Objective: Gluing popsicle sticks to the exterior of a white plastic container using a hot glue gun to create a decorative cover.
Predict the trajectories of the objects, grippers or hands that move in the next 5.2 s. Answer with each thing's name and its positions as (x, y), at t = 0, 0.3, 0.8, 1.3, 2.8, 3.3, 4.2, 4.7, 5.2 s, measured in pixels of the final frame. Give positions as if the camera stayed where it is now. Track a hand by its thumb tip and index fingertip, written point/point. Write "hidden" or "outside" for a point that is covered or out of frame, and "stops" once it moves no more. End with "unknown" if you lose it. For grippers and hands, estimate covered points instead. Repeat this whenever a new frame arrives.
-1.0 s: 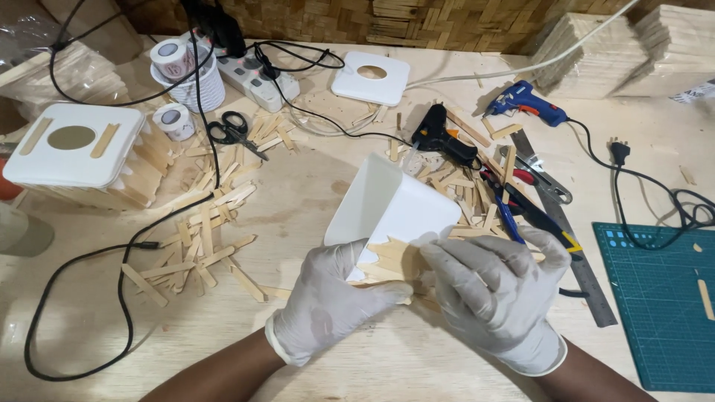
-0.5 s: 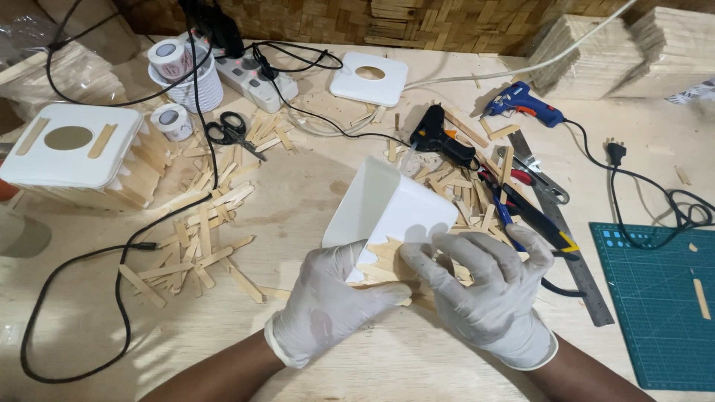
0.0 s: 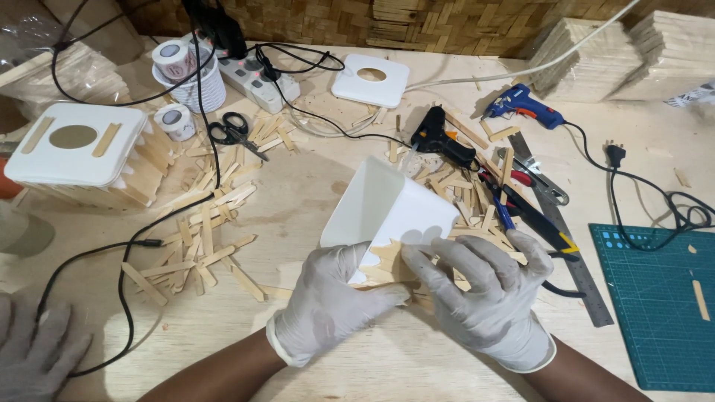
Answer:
white plastic container partly covered with sticks: (388, 221) (386, 217) (376, 203) (373, 207) (366, 205) (322, 177) (310, 163) (311, 170) (311, 170)
left hand: (411, 287)/(412, 259) (408, 284)/(408, 249) (396, 272)/(396, 247) (356, 188)/(376, 210) (370, 238)/(367, 206) (344, 202)/(345, 190) (318, 194)/(315, 177) (278, 163)/(294, 156) (386, 257)/(388, 232)
right hand: (427, 251)/(409, 249) (436, 250)/(411, 250) (464, 252)/(420, 238) (433, 243)/(410, 233) (400, 245)/(389, 237) (417, 252)/(430, 224) (409, 259)/(406, 239) (471, 210)/(474, 190) (476, 198)/(466, 196)

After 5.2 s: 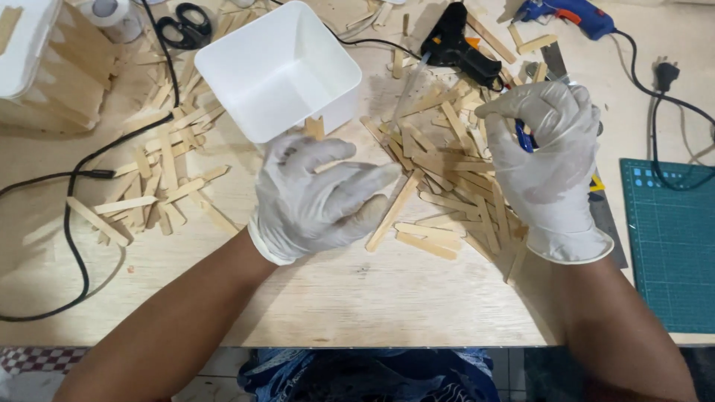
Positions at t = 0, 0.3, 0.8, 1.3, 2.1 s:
wooden popsicle stick: hidden hidden (452, 200) (455, 202) (461, 161)
left hand: (380, 194)/(384, 162) (401, 187)/(409, 174) (393, 197)/(400, 190) (410, 226)/(435, 197) (408, 208)/(403, 196)
right hand: (496, 122)/(483, 119) (479, 155)/(469, 151) (472, 171)/(475, 150) (453, 216)/(471, 199) (479, 179)/(457, 164)

